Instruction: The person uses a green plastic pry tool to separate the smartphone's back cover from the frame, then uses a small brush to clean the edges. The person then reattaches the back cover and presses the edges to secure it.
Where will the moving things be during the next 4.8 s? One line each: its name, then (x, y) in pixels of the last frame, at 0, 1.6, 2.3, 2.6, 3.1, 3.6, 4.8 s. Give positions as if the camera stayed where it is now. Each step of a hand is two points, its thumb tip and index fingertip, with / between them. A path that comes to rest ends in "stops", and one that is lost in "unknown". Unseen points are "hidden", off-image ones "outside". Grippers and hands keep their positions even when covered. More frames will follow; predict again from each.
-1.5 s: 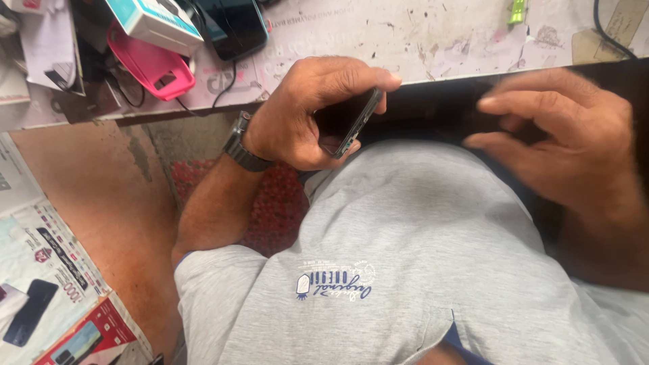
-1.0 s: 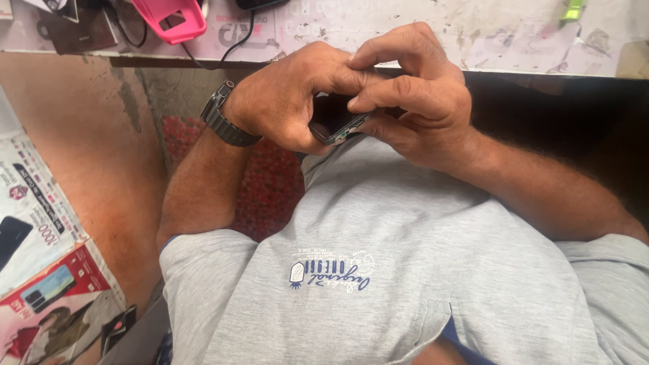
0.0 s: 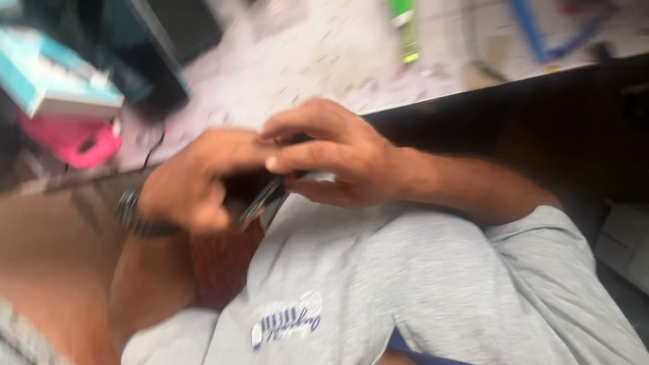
black smartphone: (259, 193) (288, 141) (286, 137) (287, 137) (287, 137) (287, 136) (288, 144)
green utility knife: (402, 8) (476, 48) (435, 88) (437, 86) (437, 92) (438, 110) (445, 100)
left hand: (250, 214)/(291, 163) (277, 162)/(328, 124) (278, 159)/(326, 120) (279, 158)/(325, 119) (282, 159)/(327, 120) (277, 158)/(325, 119) (290, 167)/(327, 126)
right hand: (298, 183)/(285, 163) (412, 114)/(420, 80) (376, 133)/(375, 98) (373, 130)/(376, 97) (380, 135)/(377, 101) (381, 144)/(373, 115) (399, 122)/(401, 95)

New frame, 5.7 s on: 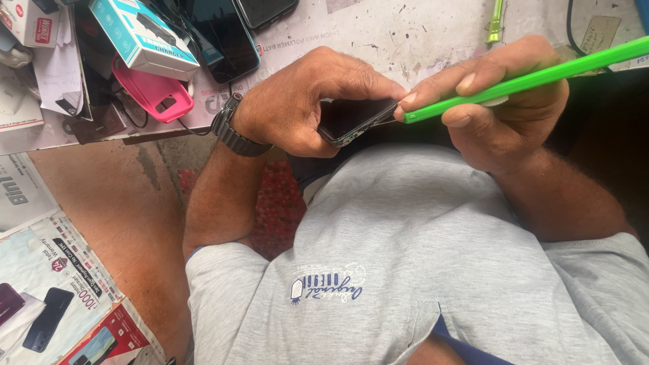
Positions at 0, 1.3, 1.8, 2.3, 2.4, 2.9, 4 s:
black smartphone: (357, 119) (358, 120) (359, 120) (349, 92) (349, 95) (339, 93) (341, 93)
green utility knife: (532, 80) (529, 72) (534, 120) (553, 109) (545, 119) (532, 126) (469, 183)
left hand: (352, 144)/(399, 102) (353, 142)/(400, 105) (350, 143)/(400, 104) (402, 97)/(359, 39) (408, 94)/(350, 43) (405, 94)/(330, 51) (398, 83)/(327, 55)
right hand: (463, 113)/(472, 80) (459, 110)/(467, 79) (433, 141)/(444, 117) (469, 127)/(463, 92) (453, 131)/(446, 97) (398, 119)/(413, 99) (376, 127)/(403, 119)

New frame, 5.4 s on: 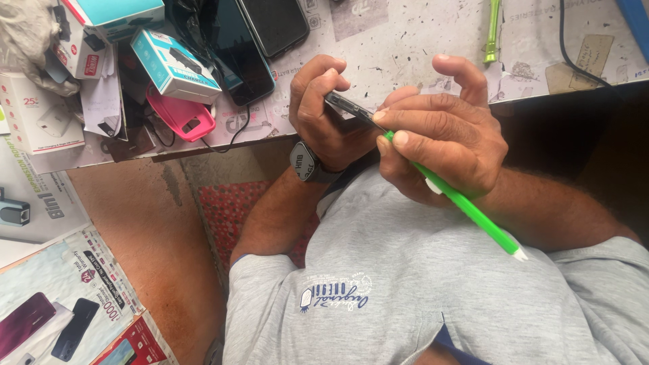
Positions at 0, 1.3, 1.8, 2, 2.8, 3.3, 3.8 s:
black smartphone: (349, 111) (359, 103) (354, 102) (358, 101) (355, 106) (362, 100) (339, 111)
green utility knife: (456, 197) (464, 200) (462, 191) (467, 192) (465, 199) (478, 189) (545, 187)
left hand: (406, 98)/(336, 77) (414, 89)/(345, 68) (403, 88)/(341, 65) (410, 91)/(344, 63) (409, 96)/(347, 67) (412, 95)/(352, 60) (397, 108)/(331, 67)
right hand: (376, 140)/(396, 142) (384, 116)/(402, 136) (368, 124)/(392, 127) (380, 113)/(402, 130) (379, 122)/(399, 134) (387, 123)/(410, 131) (424, 129)/(451, 123)

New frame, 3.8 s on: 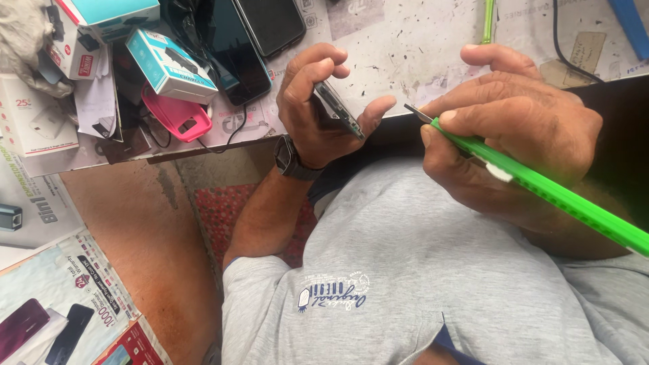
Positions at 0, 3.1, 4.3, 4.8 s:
black smartphone: (336, 109) hidden (341, 61) (360, 68)
green utility knife: (542, 187) (476, 52) (493, 27) (493, 27)
blue toothbrush: (631, 25) hidden (592, 9) outside
left hand: (394, 107)/(327, 64) (366, 30)/(359, 30) (322, 35)/(329, 31) (353, 52)/(363, 27)
right hand: (420, 127)/(447, 121) (477, 38)/(499, 17) (572, 29)/(582, 21) outside

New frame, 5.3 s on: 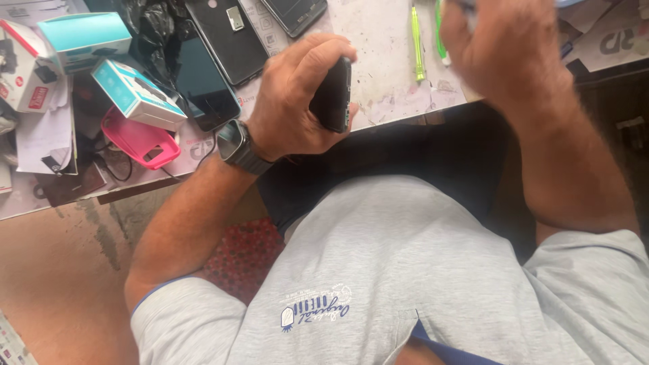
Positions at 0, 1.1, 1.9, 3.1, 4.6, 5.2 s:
blue toothbrush: hidden (397, 95) (363, 110) (369, 108) (371, 111) hidden
left hand: (354, 101)/(351, 51) (357, 116)/(361, 65) (360, 114)/(367, 67) (355, 116)/(358, 67) stops

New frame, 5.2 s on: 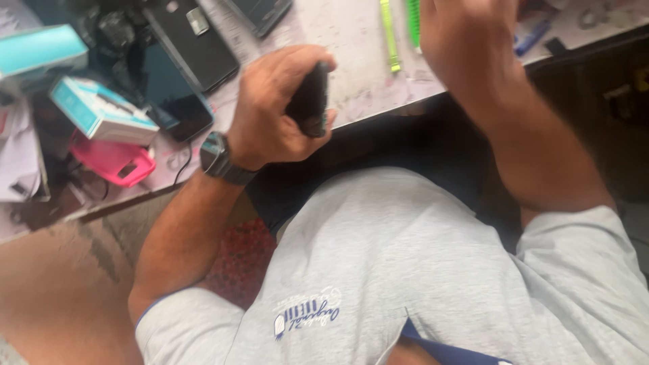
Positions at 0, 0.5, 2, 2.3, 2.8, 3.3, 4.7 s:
black smartphone: (309, 99) (304, 103) (313, 124) (314, 124) (315, 124) (322, 123) (324, 117)
left hand: (329, 109)/(327, 59) (323, 112)/(323, 62) (340, 127)/(331, 80) (342, 127)/(331, 79) (340, 126)/(331, 80) (334, 119)/(331, 76) (325, 117)/(327, 74)

